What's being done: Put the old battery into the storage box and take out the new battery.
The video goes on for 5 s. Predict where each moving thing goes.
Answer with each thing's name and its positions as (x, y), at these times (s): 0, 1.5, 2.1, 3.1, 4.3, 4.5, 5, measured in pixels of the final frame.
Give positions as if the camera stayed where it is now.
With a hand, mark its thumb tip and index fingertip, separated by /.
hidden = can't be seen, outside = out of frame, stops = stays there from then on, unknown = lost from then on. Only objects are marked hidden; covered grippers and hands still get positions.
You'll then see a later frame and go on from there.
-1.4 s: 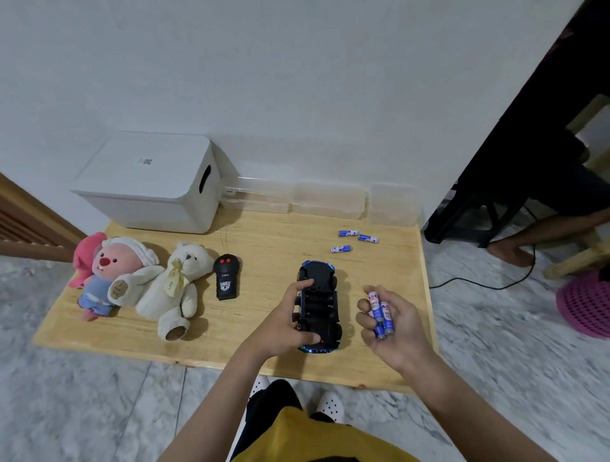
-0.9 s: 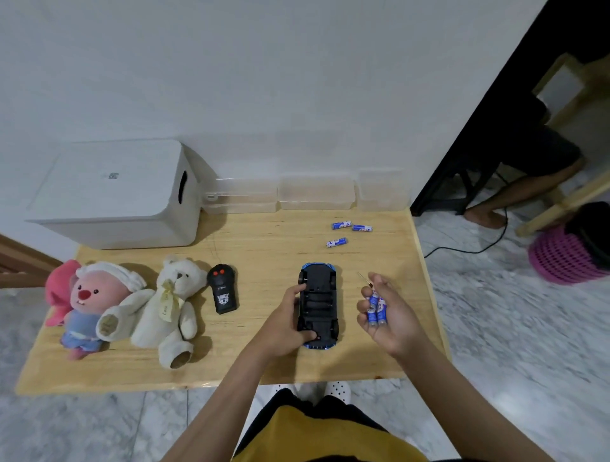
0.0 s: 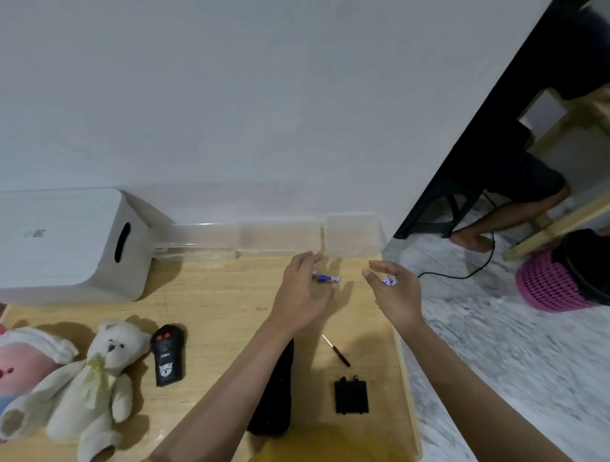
bunch of blue batteries: (389, 281) (381, 255) (381, 254) (381, 255) (393, 212) (381, 223) (347, 239)
left hand: (334, 282)/(323, 253) (344, 252)/(342, 234) (346, 250)/(340, 235) (346, 251)/(341, 233) (347, 262)/(331, 212) (348, 264)/(328, 204) (348, 261)/(325, 204)
right hand: (366, 267)/(369, 262) (365, 248)/(363, 234) (362, 249)/(362, 235) (362, 249)/(362, 236) (367, 202)/(390, 197) (356, 216)/(378, 213) (339, 248)/(344, 244)

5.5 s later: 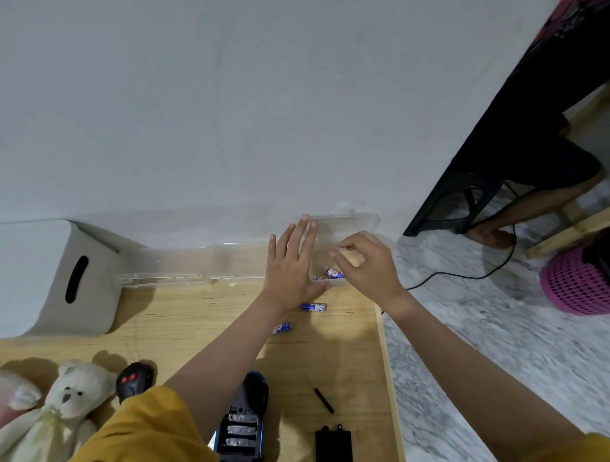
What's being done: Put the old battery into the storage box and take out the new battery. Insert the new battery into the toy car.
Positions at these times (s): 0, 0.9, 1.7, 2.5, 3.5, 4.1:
black and blue toy car: (243, 424) (243, 424) (243, 424) (243, 424) (253, 403) (265, 377)
blue AA battery: hidden hidden hidden (278, 310) (280, 316) (266, 356)
blue AA battery: (281, 329) (281, 329) (281, 329) (281, 329) (285, 320) (274, 362)
blue AA battery: (313, 307) (313, 307) (313, 307) hidden (294, 315) hidden
small clear lidded storage box: (341, 250) (340, 257) (339, 255) (335, 266) stops
left hand: (342, 280)/(310, 224) (326, 274)/(321, 269) (316, 271)/(320, 267) (264, 403)/(239, 345) (267, 420)/(220, 362) (270, 405)/(227, 347)
right hand: (334, 252)/(339, 249) (353, 272)/(350, 264) (338, 274)/(351, 263) (268, 339)/(271, 298) (266, 329)/(271, 315) (250, 368)/(262, 353)

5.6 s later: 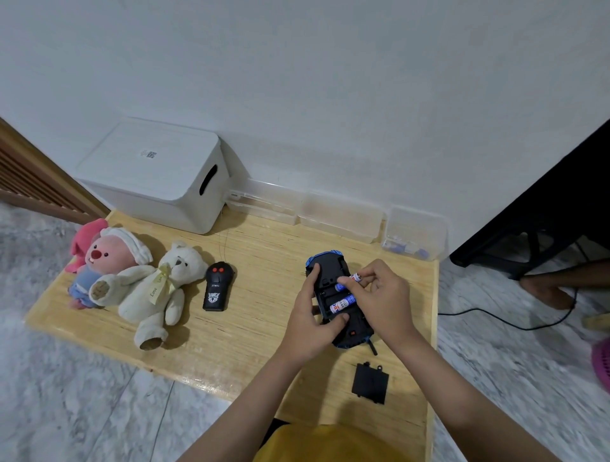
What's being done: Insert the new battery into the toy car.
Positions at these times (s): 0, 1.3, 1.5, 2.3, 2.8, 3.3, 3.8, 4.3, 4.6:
black and blue toy car: (337, 299) (339, 295) (338, 291) (335, 286) (333, 275) (331, 269) (335, 270) (349, 268) (346, 267)
blue AA battery: (348, 281) (333, 284) (333, 280) (331, 274) (329, 266) (329, 260) (331, 261) (345, 259) (342, 256)
blue AA battery: (342, 304) (345, 300) (342, 296) (346, 278) (344, 276) (339, 276) (337, 280) (354, 274) (351, 272)
blue AA battery: hidden hidden hidden hidden hidden hidden hidden (376, 274) (358, 261)
left hand: (345, 316)/(319, 266) (338, 309)/(329, 262) (337, 307)/(327, 259) (337, 300)/(324, 254) (347, 310)/(318, 243) (345, 305)/(322, 245) (348, 307)/(330, 248) (362, 300)/(343, 245) (361, 297)/(340, 244)
right hand: (340, 279)/(358, 279) (337, 282)/(355, 280) (340, 286)/(346, 280) (346, 283)/(347, 268) (346, 277)/(352, 267) (341, 275)/(348, 271) (340, 284)/(360, 278) (379, 264)/(387, 239) (358, 259)/(372, 244)

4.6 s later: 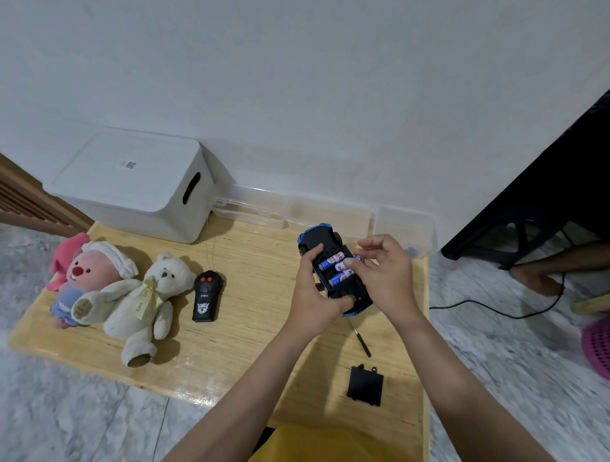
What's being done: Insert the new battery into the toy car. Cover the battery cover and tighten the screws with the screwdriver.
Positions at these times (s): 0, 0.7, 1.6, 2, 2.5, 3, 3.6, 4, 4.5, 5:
black and blue toy car: (335, 270) (335, 278) (331, 280) (315, 315) (288, 358) (276, 374) (285, 393) (284, 393) (274, 377) (268, 367)
blue AA battery: (331, 260) (326, 270) (323, 272) (313, 305) (287, 346) (275, 362) hidden hidden hidden hidden
blue AA battery: (340, 276) (338, 284) (329, 292) (317, 325) (288, 367) (276, 383) hidden hidden hidden hidden
blue AA battery: (347, 264) (334, 264) (326, 282) (315, 314) (288, 357) (275, 373) hidden hidden hidden hidden
black battery cover: (365, 386) (365, 386) (365, 386) (365, 386) (364, 387) (346, 383) (281, 396) (284, 389) (274, 373) (266, 363)
left hand: (351, 301)/(328, 248) (348, 309)/(329, 252) (341, 317)/(322, 252) (320, 354)/(309, 285) (287, 399)/(285, 326) (273, 416)/(278, 342) (275, 436)/(288, 356) (277, 437)/(284, 360) (267, 418)/(272, 347) (263, 405)/(261, 344)
right hand: (346, 262)/(359, 247) (339, 271)/(329, 261) (321, 284)/(325, 275) (360, 329)/(365, 325) (363, 402)/(379, 374) (357, 386)/(365, 378) (300, 392)/(308, 373) (300, 385)/(307, 364) (291, 369)/(297, 351) (283, 358)/(289, 336)

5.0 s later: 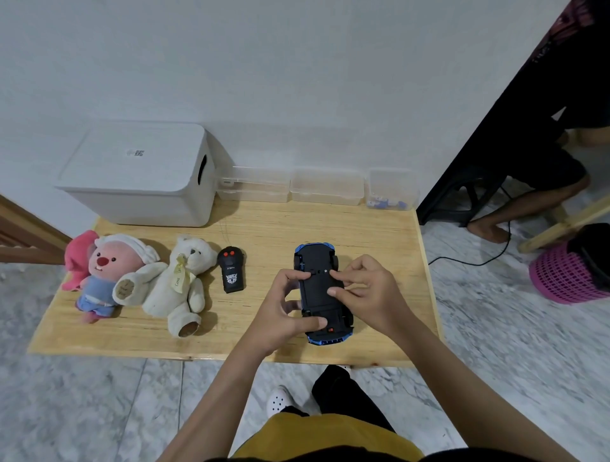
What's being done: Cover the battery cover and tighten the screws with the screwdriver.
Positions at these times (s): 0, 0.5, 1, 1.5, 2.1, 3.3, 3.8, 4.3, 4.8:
black and blue toy car: (322, 293) (325, 298) (323, 292) (331, 277) (358, 245) (357, 202) (361, 198) (364, 200) (367, 202)
black battery cover: (320, 291) (324, 294) (328, 288) (338, 270) (369, 236) (365, 188) (370, 182) (372, 185) (376, 187)
small black screwdriver: hidden hidden (376, 280) (380, 261) (396, 221) (390, 183) (393, 172) (388, 162) (390, 157)
left hand: (326, 322)/(311, 279) (313, 287)/(310, 289) (313, 284)/(320, 276) (319, 266)/(327, 245) (362, 238)/(356, 216) (366, 202)/(351, 169) (370, 199)/(355, 166) (370, 200)/(356, 167) (370, 201)/(359, 169)
right hand: (329, 289)/(330, 272) (333, 292)/(331, 280) (378, 285)/(378, 278) (382, 263)/(381, 263) (399, 214)/(390, 215) (394, 176)/(390, 173) (394, 163)/(389, 164) (386, 153)/(384, 163) (382, 155)/(403, 132)

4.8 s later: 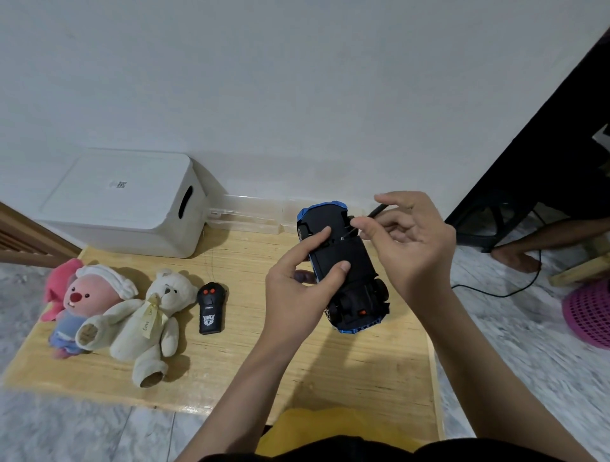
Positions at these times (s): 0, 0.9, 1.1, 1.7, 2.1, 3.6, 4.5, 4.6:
black and blue toy car: (341, 267) (359, 275) (360, 273) (363, 278) (360, 283) (350, 278) stops
black battery cover: (343, 260) (361, 268) (362, 266) (365, 271) (363, 276) (353, 271) stops
small black screwdriver: (367, 218) (382, 227) (382, 225) (382, 229) (376, 231) (364, 226) (366, 233) (365, 232)
left hand: (346, 264)/(333, 228) (359, 269)/(348, 232) (362, 268)/(349, 231) (365, 273)/(355, 236) (363, 275)/(353, 238) (352, 272)/(343, 236) stops
right hand: (358, 216)/(379, 194) (385, 214)/(404, 203) (393, 216)/(402, 201) (390, 219)/(403, 198) (379, 224)/(391, 197) (369, 221)/(369, 201) stops

